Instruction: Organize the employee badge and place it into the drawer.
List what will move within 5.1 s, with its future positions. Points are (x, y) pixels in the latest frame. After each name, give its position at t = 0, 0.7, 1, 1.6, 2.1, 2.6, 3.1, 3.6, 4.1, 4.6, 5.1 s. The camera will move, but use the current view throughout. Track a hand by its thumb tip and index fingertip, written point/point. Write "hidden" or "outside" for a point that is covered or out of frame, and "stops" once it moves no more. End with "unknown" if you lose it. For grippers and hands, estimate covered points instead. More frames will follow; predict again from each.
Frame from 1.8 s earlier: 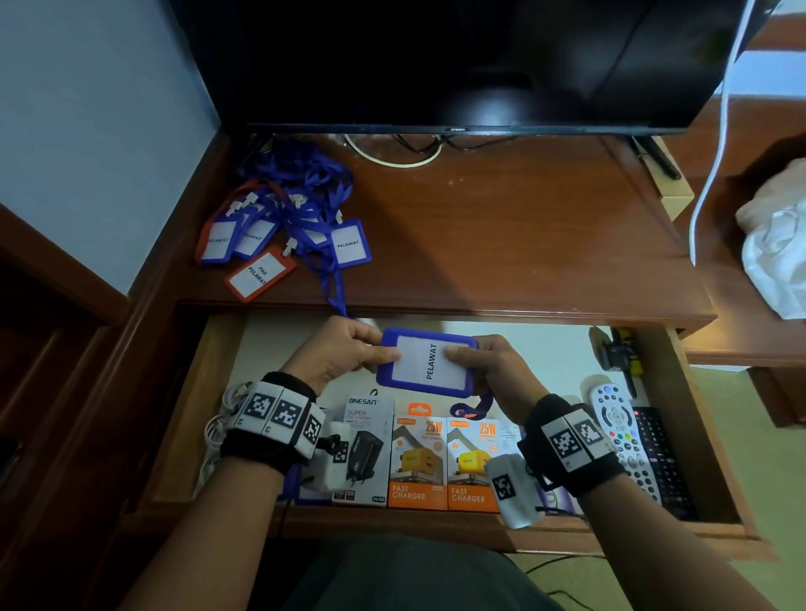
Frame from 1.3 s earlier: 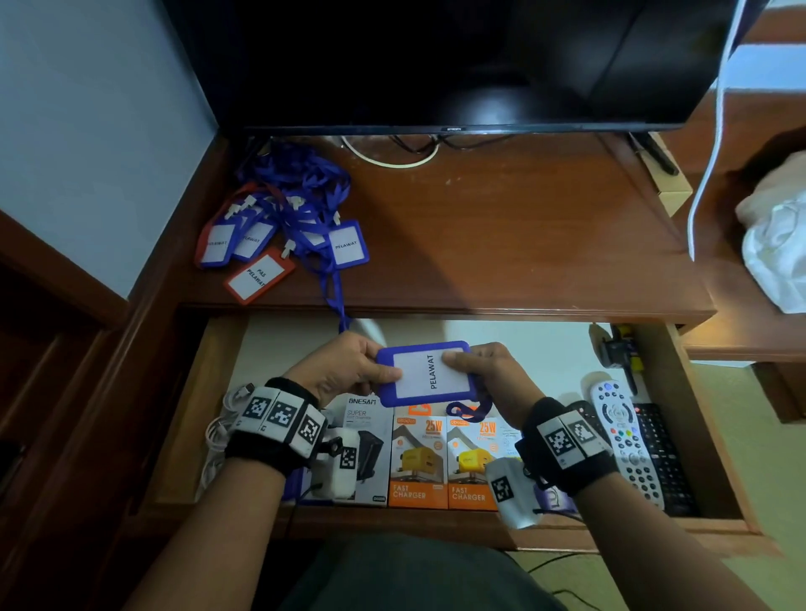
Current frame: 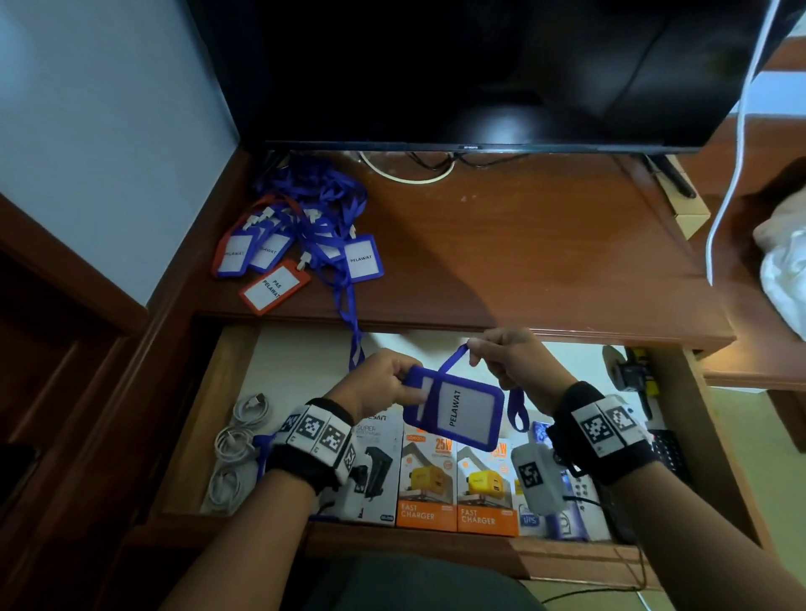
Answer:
blue badge with lanyard: (455, 408) (421, 354) (428, 408) (433, 380) (370, 359) (331, 415) (325, 488) stops
blue badge with lanyard: (363, 258) (363, 258) (363, 258) (363, 258) (363, 258) (363, 258) (358, 258) (408, 291) (444, 302) (480, 353) (594, 319)
left hand: (421, 396)/(427, 393) (400, 362)/(399, 360) (416, 396)/(408, 406) (402, 378)/(414, 367) (340, 369)/(352, 358) (298, 398)/(300, 401) (319, 436)/(311, 440) (327, 438)/(324, 435) (356, 400)/(358, 384) (456, 373)/(454, 327) (461, 369)/(453, 380)
right hand: (470, 339)/(477, 365) (411, 396)/(416, 414) (418, 382)/(431, 403) (429, 374)/(427, 378) (365, 388)/(352, 391) (357, 350)/(348, 357) (357, 295)/(351, 270) (416, 352)/(407, 313) (453, 339)/(447, 327) (504, 344)/(487, 337) (609, 329)/(640, 335)

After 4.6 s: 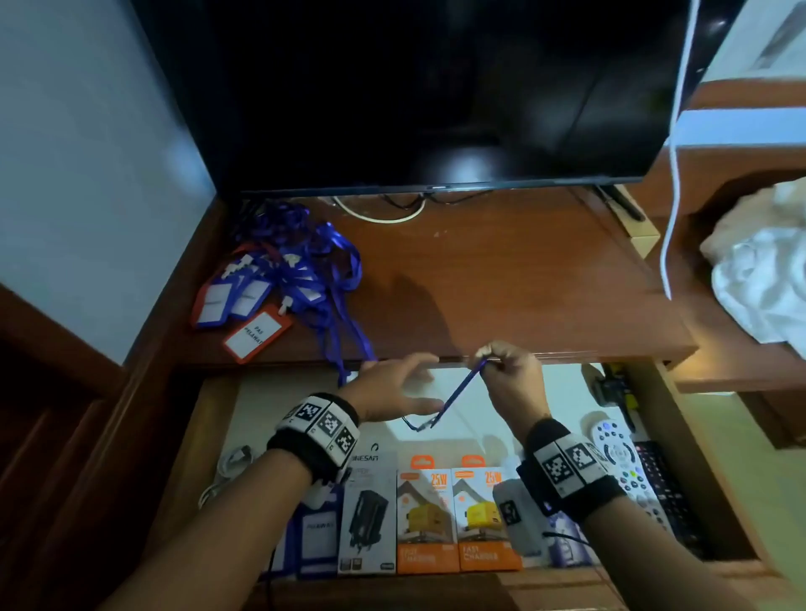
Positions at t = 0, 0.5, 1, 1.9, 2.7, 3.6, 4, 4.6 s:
blue badge with lanyard: (466, 383) (570, 341) (568, 354) (496, 411) (494, 371) (492, 391) (475, 419) (447, 385)
left hand: (445, 405)/(439, 360) (449, 401)/(443, 412) (430, 355)/(428, 348) (489, 371)/(498, 371) (466, 354)/(462, 342) (469, 391)/(464, 377) (458, 428)/(451, 425) (432, 404)/(428, 399)
right hand: (488, 372)/(471, 367) (584, 350)/(612, 354) (584, 361)/(608, 370) (515, 356)/(513, 333) (508, 376)/(502, 380) (497, 386)/(499, 389) (480, 412)/(488, 415) (485, 416)/(492, 431)

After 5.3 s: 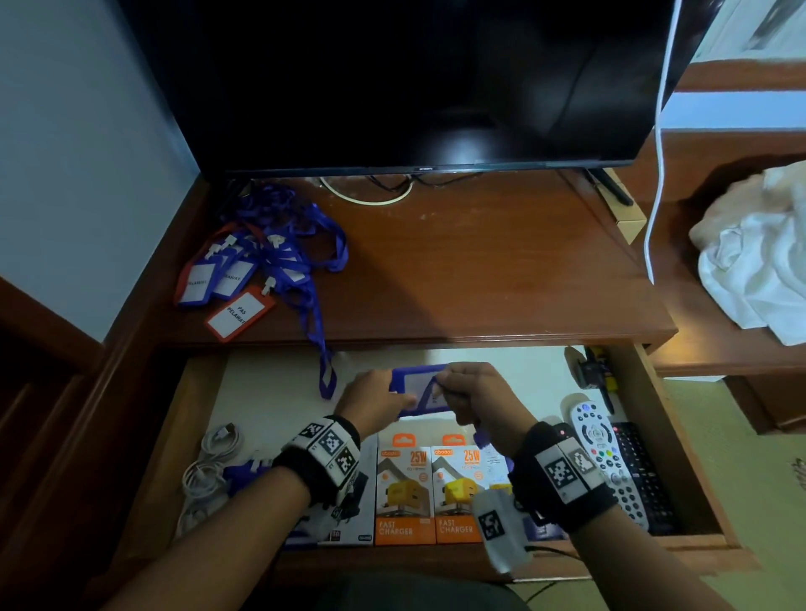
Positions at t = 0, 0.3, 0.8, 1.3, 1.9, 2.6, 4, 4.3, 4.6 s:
blue badge with lanyard: (422, 389) (453, 428) (464, 415) (460, 334) (430, 425) (413, 314) (443, 439) (446, 367) (414, 322)
left hand: (415, 399)/(407, 398) (429, 423)/(421, 424) (430, 400)/(438, 403) (425, 343)/(433, 343) (402, 409)/(406, 406) (391, 338)/(389, 342) (414, 427)/(418, 425) (417, 372)/(425, 369) (393, 343)/(406, 335)
right hand: (442, 374)/(442, 393) (468, 365)/(459, 376) (473, 378)/(479, 387) (452, 364)/(448, 355) (471, 367)/(479, 381) (423, 369)/(420, 395) (450, 382)/(472, 399) (441, 372)/(430, 375) (418, 364)/(420, 373)

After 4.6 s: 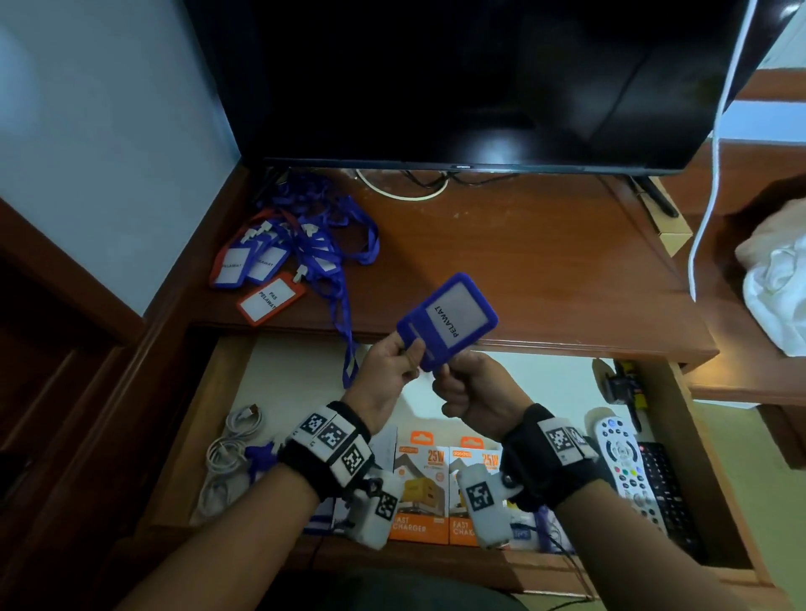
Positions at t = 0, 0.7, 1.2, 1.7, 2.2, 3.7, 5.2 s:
blue badge with lanyard: (447, 321) (351, 365) (283, 469) (268, 500) (275, 504) stops
red badge with lanyard: (270, 299) (270, 299) (270, 299) (268, 302) (312, 321) (464, 267) (395, 394)
left hand: (423, 340)/(437, 333) (321, 378)/(332, 375) (261, 446)/(251, 445) (259, 454)/(254, 451) (263, 463)/(271, 444) (311, 305)/(305, 302) (408, 370)/(416, 352)
right hand: (446, 363)/(448, 373) (380, 391)/(371, 399) (315, 330)/(313, 331) (299, 344)/(272, 299) (330, 344)/(321, 323) (451, 269)/(456, 260) (457, 383)/(441, 363)

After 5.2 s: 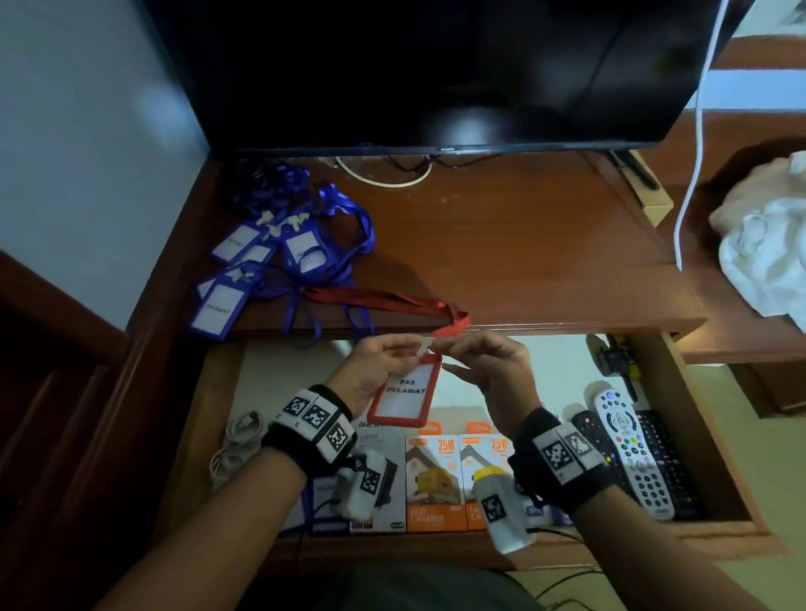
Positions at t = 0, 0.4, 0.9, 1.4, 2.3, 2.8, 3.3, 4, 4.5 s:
red badge with lanyard: (405, 389) (399, 390) (390, 368) (434, 379) (379, 352) (418, 345) (449, 420) (432, 348) (418, 385)
left hand: (417, 364)/(423, 345) (406, 354)/(410, 326) (370, 346)/(351, 315) (412, 387)/(407, 381) (372, 363)/(362, 356) (406, 355)/(402, 351) (434, 414)/(433, 411) (410, 354)/(416, 347) (411, 389)/(411, 390)
right hand: (469, 374)/(453, 355) (425, 334)/(408, 343) (417, 376)/(415, 385) (454, 345)/(448, 362) (467, 358)/(476, 384) (429, 364)/(432, 380) (448, 351)/(449, 365) (439, 383)/(439, 393) (419, 393)/(426, 411)

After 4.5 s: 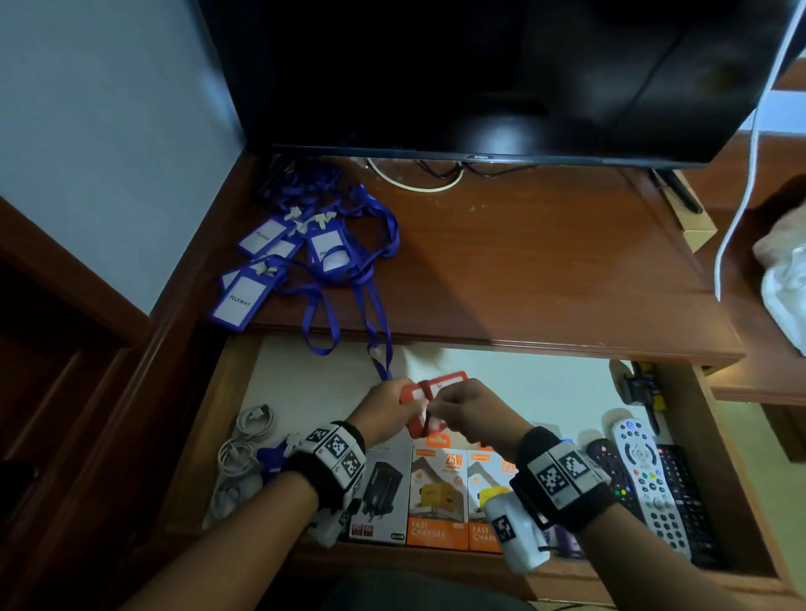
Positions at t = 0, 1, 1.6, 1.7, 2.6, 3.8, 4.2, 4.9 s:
red badge with lanyard: (432, 398) (388, 381) (316, 414) (308, 440) (281, 507) (333, 494) stops
blue badge with lanyard: (241, 300) (241, 300) (241, 300) (241, 300) (241, 300) (371, 391) (394, 393) (416, 377)
blue badge with lanyard: (232, 278) (232, 278) (232, 278) (232, 278) (232, 278) (322, 369) (351, 381) (402, 403)
left hand: (424, 399)/(424, 400) (364, 387)/(374, 364) (284, 422)/(292, 411) (275, 441)/(283, 433) (292, 472)/(284, 466) (366, 418)/(361, 409) (414, 407)/(400, 351) (377, 353)/(381, 364)
right hand: (432, 406)/(438, 425) (371, 373)/(367, 379) (339, 389)/(329, 393) (352, 372)/(341, 378) (328, 357)/(316, 325) (381, 340)/(376, 336) (410, 337)/(410, 330) (541, 303)/(547, 299)

